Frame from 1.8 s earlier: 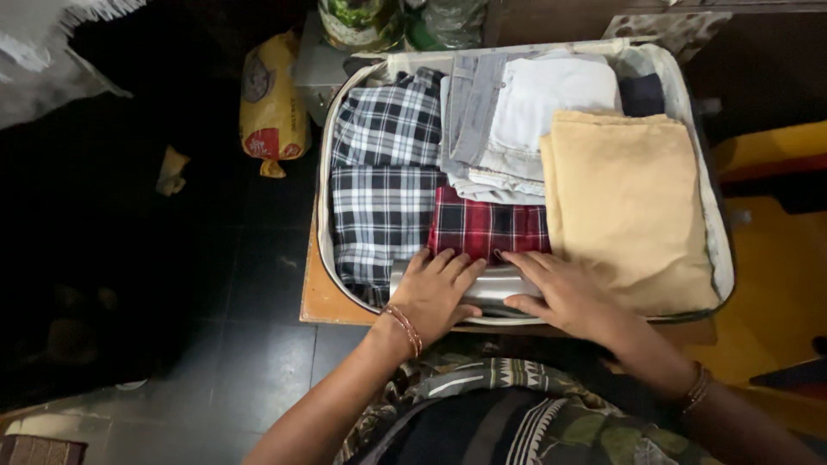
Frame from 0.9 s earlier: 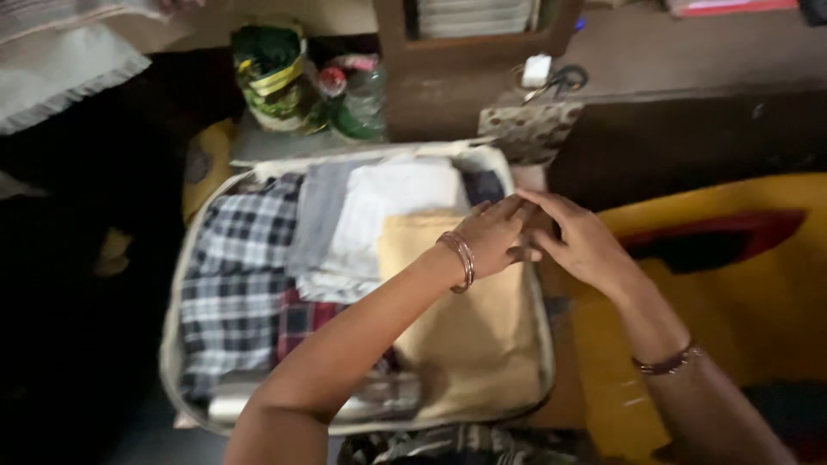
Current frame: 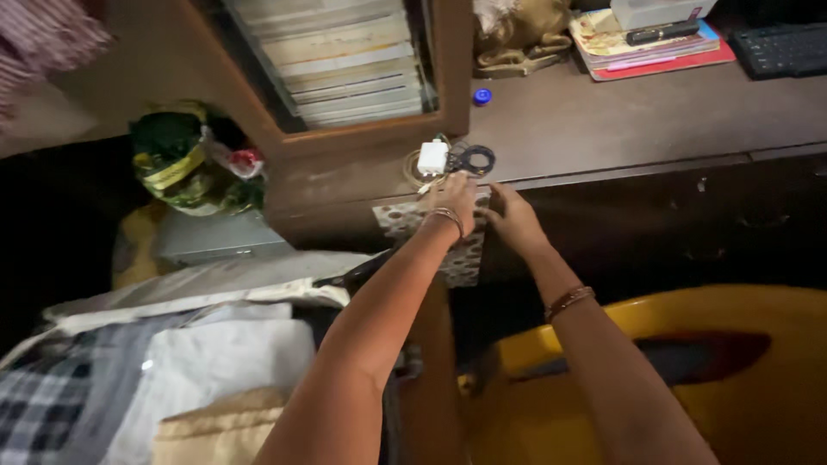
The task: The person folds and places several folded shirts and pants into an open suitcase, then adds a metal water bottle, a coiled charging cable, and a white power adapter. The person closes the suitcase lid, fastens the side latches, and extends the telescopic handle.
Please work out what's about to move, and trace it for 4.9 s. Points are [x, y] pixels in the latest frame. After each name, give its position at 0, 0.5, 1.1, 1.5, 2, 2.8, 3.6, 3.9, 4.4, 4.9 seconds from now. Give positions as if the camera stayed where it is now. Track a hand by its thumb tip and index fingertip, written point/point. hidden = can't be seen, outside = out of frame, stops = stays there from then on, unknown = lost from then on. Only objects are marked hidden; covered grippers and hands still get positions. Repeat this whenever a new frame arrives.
coiled black cable: [476, 160] [476, 160] [478, 172] [495, 174] [486, 218] [154, 454] outside outside outside outside
left hand: [469, 214]/[472, 183] [466, 193]/[472, 163] [465, 196]/[472, 159] [487, 179]/[484, 169] [476, 201]/[483, 207] [145, 441]/[159, 435] outside outside outside outside
right hand: [483, 211]/[491, 185] [488, 208]/[482, 160] [491, 183]/[485, 171] [501, 180]/[507, 174] [473, 274]/[464, 239] outside outside outside outside outside

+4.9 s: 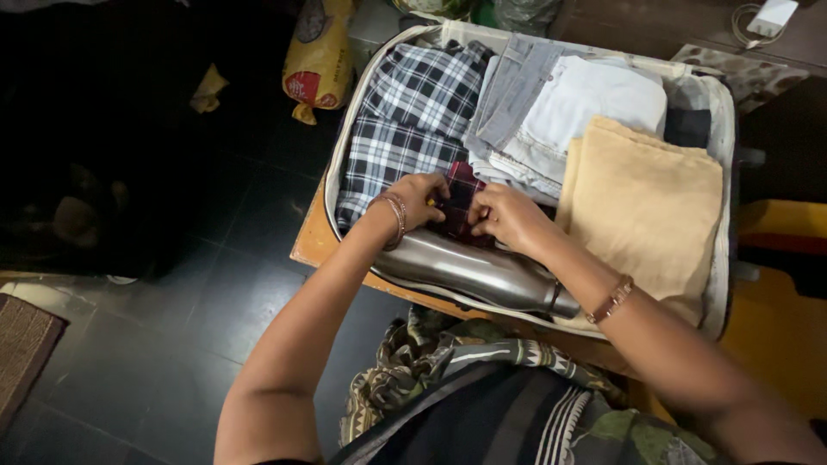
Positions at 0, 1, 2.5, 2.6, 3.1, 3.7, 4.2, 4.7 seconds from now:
coiled black cable: [455, 213] [498, 205] hidden hidden hidden hidden hidden hidden
white power adapter with cord: [771, 18] [771, 18] [771, 18] [771, 18] outside [783, 9] [780, 8] [815, 18]
left hand: [440, 218]/[442, 195] [491, 200]/[495, 183] [765, 50]/[767, 33] [748, 51]/[758, 34] [729, 70]/[727, 44] [721, 45]/[705, 35] [746, 28]/[726, 30] [811, 15]/outside
right hand: [478, 231]/[478, 222] [509, 208]/[514, 194] [809, 57]/[818, 41] [801, 54]/[820, 32] [759, 28]/outside [755, 39]/outside [756, 27]/outside [804, 30]/outside

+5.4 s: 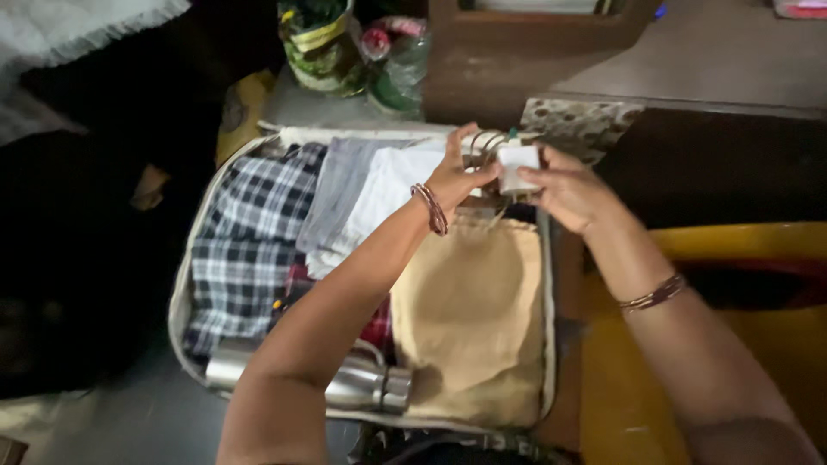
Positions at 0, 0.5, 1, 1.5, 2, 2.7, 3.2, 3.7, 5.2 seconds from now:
coiled black cable: [292, 301] [292, 301] [285, 320] hidden hidden [293, 299] stops
white power adapter with cord: [516, 169] [375, 275] [369, 310] [343, 304] [353, 302] [364, 305] stops
left hand: [501, 169]/[478, 129] [349, 257]/[356, 252] [305, 305]/[308, 283] [314, 326]/[309, 279] [318, 325]/[315, 282] [329, 344]/[330, 296] [301, 386]/[306, 315] [283, 317]/[280, 271] [353, 294]/[343, 246]
right hand: [519, 171]/[509, 149] [370, 283]/[355, 246] [369, 320]/[360, 288] [316, 390]/[315, 313] [325, 385]/[329, 327] [337, 376]/[334, 321] [347, 393]/[347, 326] [387, 332]/[385, 292] [371, 312]/[380, 262]

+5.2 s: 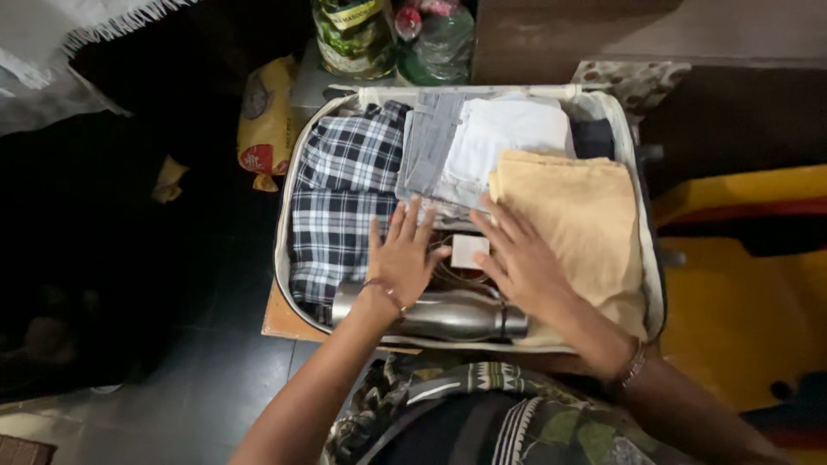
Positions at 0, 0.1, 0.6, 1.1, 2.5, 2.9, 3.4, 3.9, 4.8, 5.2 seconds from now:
black suitcase with cream lining: [468, 220] [468, 220] [468, 220] [456, 240] [468, 242] [466, 240] [465, 231] [470, 221] [473, 239] [475, 258]
left hand: [447, 248]/[430, 205] [468, 236]/[453, 192] [484, 225]/[470, 184] [487, 220]/[474, 176] [279, 213]/[273, 209] [278, 213]/[274, 204] [284, 212]/[275, 203] [280, 204]/[277, 198] [307, 138]/[254, 102] [294, 85]/[259, 50]
right hand: [476, 258]/[477, 212] [483, 234]/[490, 185] [601, 68]/[602, 66] [587, 88]/[579, 101] [579, 97]/[572, 98] [604, 98]/[619, 67] [616, 86]/[653, 42] [633, 91]/[663, 59] [666, 95]/[691, 65] [687, 135]/[684, 129]

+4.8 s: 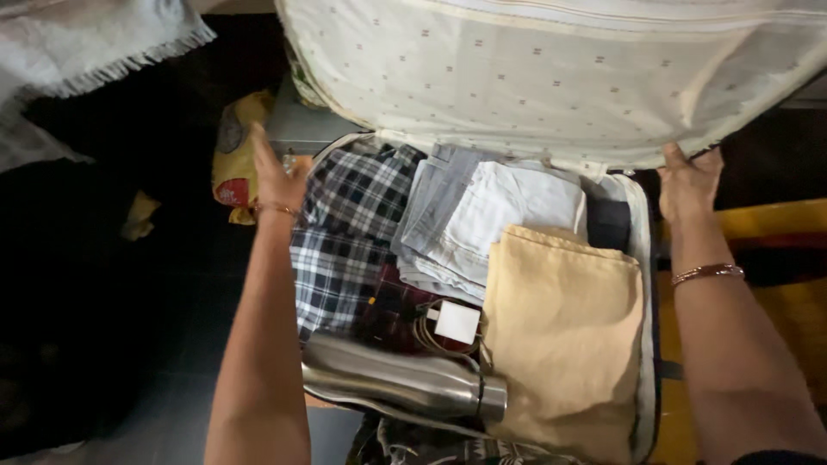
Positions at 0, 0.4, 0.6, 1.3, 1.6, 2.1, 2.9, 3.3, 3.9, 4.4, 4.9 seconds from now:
black suitcase with cream lining: [472, 278] [469, 295] [484, 280] [508, 279] [506, 276] [504, 283] [494, 235] [493, 245] [481, 255] stops
left hand: [305, 161]/[253, 122] [298, 110]/[264, 72] [279, 154]/[278, 133] [277, 233]/[293, 207] [302, 245]/[270, 203] [315, 294]/[294, 280] [320, 282]/[290, 263] [311, 288]/[296, 274] [298, 320]/[271, 305] [300, 315]/[290, 278] [308, 238]/[278, 208]
right hand: [663, 147]/[686, 121] [679, 186]/[677, 179] [707, 228]/[705, 213] [730, 292]/[716, 267] [678, 327]/[732, 291] [682, 377]/[733, 370] [679, 276]/[705, 273] [674, 291]/[694, 269] [623, 279]/[650, 244] [424, 361]/[407, 307] [349, 383]/[316, 317]

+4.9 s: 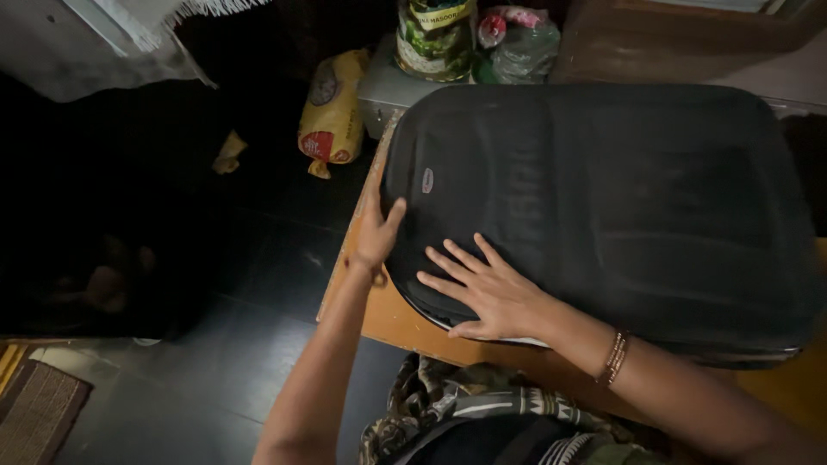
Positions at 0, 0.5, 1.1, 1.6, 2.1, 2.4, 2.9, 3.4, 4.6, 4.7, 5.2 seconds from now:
black suitcase with cream lining: [594, 222] [581, 212] stops
left hand: [403, 203]/[376, 173] [419, 94]/[409, 110] [437, 103]/[457, 96] [423, 96]/[440, 91] [401, 112]/[423, 97] [373, 150]/[392, 134] [368, 196]/[380, 183] [378, 196]/[387, 186] [389, 279]/[393, 270] [391, 284]/[394, 274] [410, 311]/[412, 305]
right hand: [447, 341]/[419, 276] [457, 326]/[437, 282] [462, 322]/[443, 281] [456, 298]/[445, 255] [435, 256]/[434, 207] [434, 256]/[433, 206] [432, 247]/[429, 197] stops

